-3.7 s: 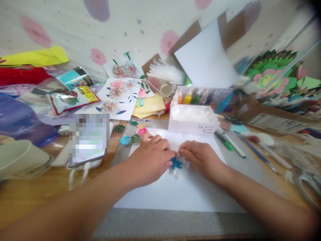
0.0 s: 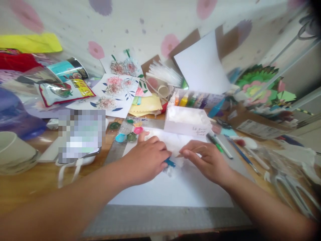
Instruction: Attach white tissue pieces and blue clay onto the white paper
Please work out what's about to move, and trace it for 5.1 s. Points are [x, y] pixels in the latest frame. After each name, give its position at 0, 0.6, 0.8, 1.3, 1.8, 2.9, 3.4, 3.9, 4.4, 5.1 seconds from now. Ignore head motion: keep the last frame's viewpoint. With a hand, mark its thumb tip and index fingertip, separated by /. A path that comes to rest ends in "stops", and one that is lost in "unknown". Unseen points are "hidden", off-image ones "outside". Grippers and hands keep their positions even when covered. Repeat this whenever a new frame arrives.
thin wooden stick: [181, 155] [179, 154] [186, 149] [181, 155] [203, 146] [187, 142] [182, 155] [178, 154] [184, 160] [183, 160]
right hand: [183, 150]/[180, 159] [178, 148]/[177, 156] [188, 141]/[184, 152] [184, 150]/[182, 158] [201, 140]/[198, 150] [184, 144]/[184, 151] [184, 150]/[184, 160] [178, 148]/[180, 161] [188, 154]/[187, 163] [187, 155]/[184, 163]

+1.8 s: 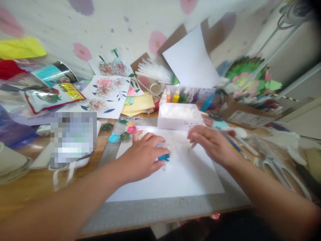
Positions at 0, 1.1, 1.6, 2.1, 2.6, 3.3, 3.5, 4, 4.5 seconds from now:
thin wooden stick: [193, 140] [178, 138] [173, 150] [170, 150] [175, 155] [175, 155] [176, 155] [177, 148] [200, 132]
left hand: [164, 162]/[169, 157] [162, 160]/[161, 159] [162, 161]/[164, 158] [162, 162]/[166, 156] [158, 156]/[163, 160] [159, 158]/[168, 156] [159, 158]/[168, 156] [162, 162]/[170, 159] [164, 163]/[170, 156]
right hand: [191, 135]/[189, 145] [175, 140]/[177, 147] [175, 145]/[175, 155] [170, 144]/[173, 156] [179, 149]/[179, 158] [178, 150]/[176, 158] [179, 151]/[178, 158] [180, 145]/[177, 152] [195, 134]/[199, 143]

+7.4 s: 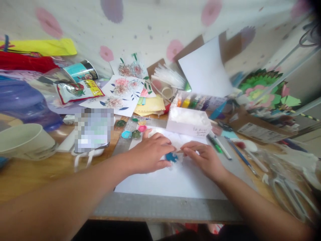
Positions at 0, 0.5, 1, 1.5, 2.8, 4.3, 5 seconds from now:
thin wooden stick: [181, 151] [189, 146] [188, 156] [205, 142] [199, 150] [183, 151] [192, 150]
left hand: [171, 165]/[174, 155] [172, 167]/[178, 158] [171, 167]/[177, 157] [170, 167]/[177, 157] [171, 169]/[172, 159] [173, 172]/[177, 163] [171, 170]/[178, 157]
right hand: [184, 149]/[184, 159] [193, 141]/[192, 153] [190, 152]/[189, 162] [205, 141]/[201, 146] [199, 142]/[192, 155] [187, 143]/[184, 153] [195, 145]/[194, 156]

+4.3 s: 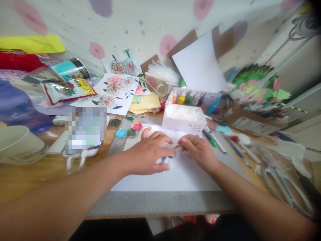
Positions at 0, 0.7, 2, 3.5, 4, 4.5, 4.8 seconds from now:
thin wooden stick: [178, 146] [187, 145] [190, 140] [178, 150] [186, 148] [194, 146] [193, 151]
left hand: [168, 167]/[173, 158] [167, 165]/[173, 153] [167, 166]/[172, 153] [166, 167]/[174, 153] [171, 165]/[173, 148] [163, 155]/[166, 155] [159, 150]/[166, 157]
right hand: [181, 138]/[179, 148] [190, 140]/[189, 151] [182, 150]/[184, 152] [181, 143]/[178, 151] unknown

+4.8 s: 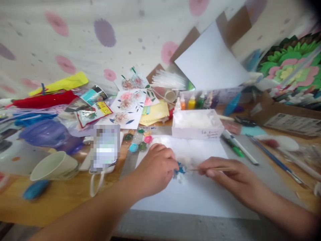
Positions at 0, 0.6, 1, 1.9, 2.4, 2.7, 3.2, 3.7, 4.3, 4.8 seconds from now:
thin wooden stick: [207, 169] [208, 167] [207, 164] [224, 148] [215, 149] [222, 145] [200, 163] [199, 163] [204, 159] [197, 163]
left hand: [170, 166]/[178, 173] [174, 169]/[187, 170] [174, 170]/[189, 169] [173, 171]/[188, 167] [173, 172]/[188, 167] [174, 172]/[188, 168] [176, 173]/[186, 170] [176, 175]/[187, 169] [173, 169]/[178, 172] [173, 171]/[185, 171]
right hand: [205, 171]/[198, 172] [205, 168]/[199, 170] [202, 164]/[196, 165] [215, 150]/[217, 154] [211, 152]/[210, 155] [213, 147]/[212, 152] [193, 166]/[191, 170] [191, 165]/[191, 168] [194, 160]/[195, 166] [193, 162]/[194, 167]

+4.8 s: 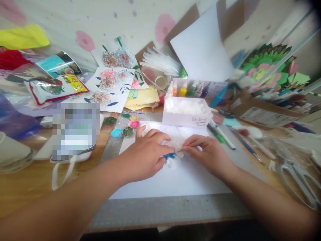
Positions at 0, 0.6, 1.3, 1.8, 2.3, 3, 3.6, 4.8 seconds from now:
thin wooden stick: [187, 147] [186, 145] [196, 128] [189, 131] [189, 130] [193, 126] [193, 150] [186, 147]
right hand: [183, 147]/[183, 152] [180, 147]/[181, 151] [197, 130]/[191, 130] [192, 132]/[189, 133] [191, 131]/[190, 134] [194, 130]/[193, 134] [191, 150]/[181, 149] [185, 142]/[185, 151]

